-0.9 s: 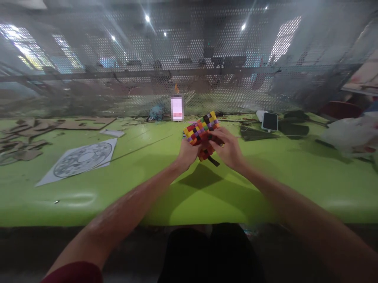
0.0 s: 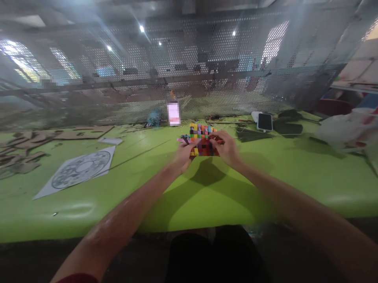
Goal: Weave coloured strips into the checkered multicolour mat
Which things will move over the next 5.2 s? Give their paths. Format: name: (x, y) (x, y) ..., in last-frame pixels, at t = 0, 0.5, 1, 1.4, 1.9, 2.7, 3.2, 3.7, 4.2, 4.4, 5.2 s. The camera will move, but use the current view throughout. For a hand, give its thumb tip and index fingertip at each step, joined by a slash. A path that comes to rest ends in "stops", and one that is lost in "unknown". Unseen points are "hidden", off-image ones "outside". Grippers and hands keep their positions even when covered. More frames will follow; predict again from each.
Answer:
left hand: (200, 139)/(200, 139) (202, 139)/(201, 139) (206, 140)/(203, 140) stops
right hand: (211, 139)/(208, 138) (209, 145)/(210, 140) (209, 143)/(213, 142) (210, 146)/(216, 143) (210, 145)/(213, 142) (207, 140)/(212, 142) (207, 139)/(214, 142) (209, 143)/(211, 141) (227, 124)/(229, 122) (214, 138)/(214, 138) (209, 141)/(211, 145)

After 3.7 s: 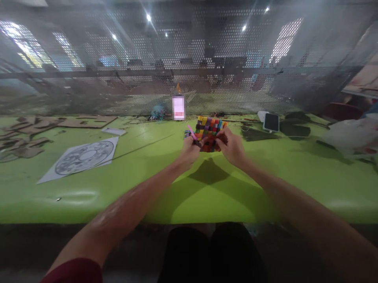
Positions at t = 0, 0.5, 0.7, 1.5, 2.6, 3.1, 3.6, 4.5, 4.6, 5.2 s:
multicolour checkered woven mat: (210, 134) (206, 130) (208, 132) (208, 134) (213, 127) (218, 125) (217, 127) (216, 127) (216, 127) (217, 135)
right hand: (214, 140)/(217, 138) (235, 121)/(237, 120) (220, 135)/(220, 135) (215, 138)/(216, 142) (221, 130)/(221, 127) (226, 128)/(225, 124) (225, 128)/(225, 127) (225, 132)/(225, 128) (226, 132)/(225, 129) (228, 130)/(226, 120)

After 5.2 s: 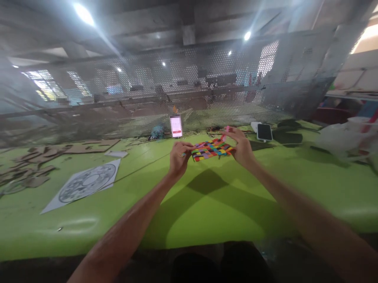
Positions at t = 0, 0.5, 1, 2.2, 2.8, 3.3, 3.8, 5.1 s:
multicolour checkered woven mat: (211, 149) (203, 149) (213, 145) (197, 146) (197, 147) (199, 146) stops
left hand: (196, 148)/(197, 149) (194, 149)/(197, 144) (205, 158)/(205, 149) (207, 158)/(202, 153) (208, 163)/(204, 157) (205, 154)/(202, 152) (205, 153)/(199, 151) (205, 153)/(198, 146)
right hand: (222, 143)/(219, 135) (217, 144)/(217, 149) (218, 147)/(218, 134) (206, 153)/(206, 150) (205, 154)/(205, 151) (205, 154)/(203, 150) (204, 154)/(208, 158) (205, 152)/(214, 156)

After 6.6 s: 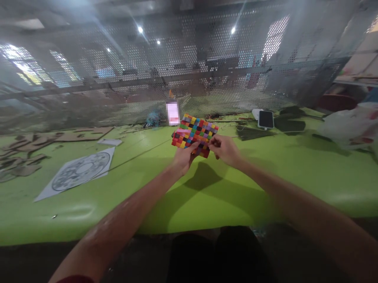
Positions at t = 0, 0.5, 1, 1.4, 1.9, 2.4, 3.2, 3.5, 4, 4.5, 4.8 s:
multicolour checkered woven mat: (196, 135) (196, 136) (196, 134) (197, 132) (197, 134) (197, 135) (197, 136) (199, 139) (202, 140) (204, 135) (208, 136)
left hand: (201, 141)/(196, 137) (201, 140)/(197, 137) (203, 139)/(196, 135) (207, 145)/(201, 136) (208, 147)/(201, 138) (207, 146)/(201, 138) (207, 147)/(204, 138) (210, 153)/(207, 142) (212, 155)/(208, 147) (213, 155)/(210, 150) (213, 153)/(211, 150)
right hand: (206, 145)/(212, 148) (205, 143)/(213, 148) (208, 146)/(210, 148) (207, 142)/(211, 145) (205, 141)/(211, 145) (211, 144)/(213, 148) (206, 145)/(200, 144) (207, 147)/(202, 148) (207, 145)/(204, 147) (208, 142)/(207, 143) (210, 139)/(207, 140)

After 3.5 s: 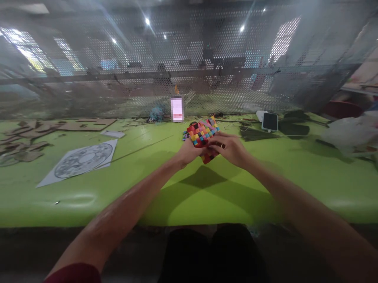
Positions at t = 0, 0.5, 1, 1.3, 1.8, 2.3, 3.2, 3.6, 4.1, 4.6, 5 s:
multicolour checkered woven mat: (203, 137) (206, 138) (209, 133) (212, 134) (210, 128) (208, 129) (208, 131) (208, 133) (207, 128) (213, 131) (214, 132)
left hand: (214, 151)/(210, 140) (215, 153)/(211, 145) (216, 153)/(213, 148) (216, 151)/(214, 149) (212, 145)/(208, 142) (208, 137)/(205, 135) (208, 136)/(205, 135) (210, 137)/(206, 135) (204, 132)/(201, 130) (210, 136)/(208, 135) (208, 136)/(205, 134)
right hand: (210, 145)/(205, 145) (211, 143)/(208, 145) (212, 140)/(211, 141) (214, 138)/(211, 138) (222, 127)/(229, 128) (221, 132)/(226, 127) (211, 137)/(216, 138) (211, 138)/(216, 139) (217, 129)/(228, 130) (212, 137)/(214, 132) (214, 133)/(214, 133)

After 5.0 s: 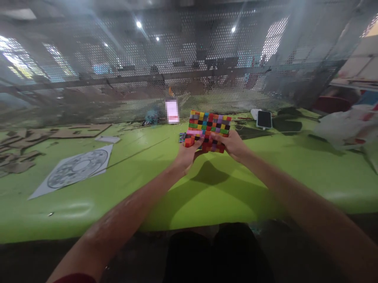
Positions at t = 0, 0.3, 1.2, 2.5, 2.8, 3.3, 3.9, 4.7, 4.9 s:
multicolour checkered woven mat: (209, 132) (201, 130) (207, 133) (212, 134) (211, 133) (207, 132) (204, 132) (209, 133) (209, 132)
left hand: (204, 136)/(201, 135) (198, 133)/(195, 133) (206, 139)/(201, 137) (201, 143)/(198, 143) (201, 142)/(197, 144) (202, 142)/(200, 142) (207, 147)/(201, 144) (199, 142)/(196, 144) (198, 141)/(197, 142)
right hand: (209, 134)/(210, 134) (212, 133)/(210, 136) (207, 140)/(209, 135) (214, 141)/(214, 137) (213, 141)/(214, 137) (216, 134)/(217, 130) (216, 130)/(217, 121) (221, 128)/(221, 118) (222, 128)/(221, 117)

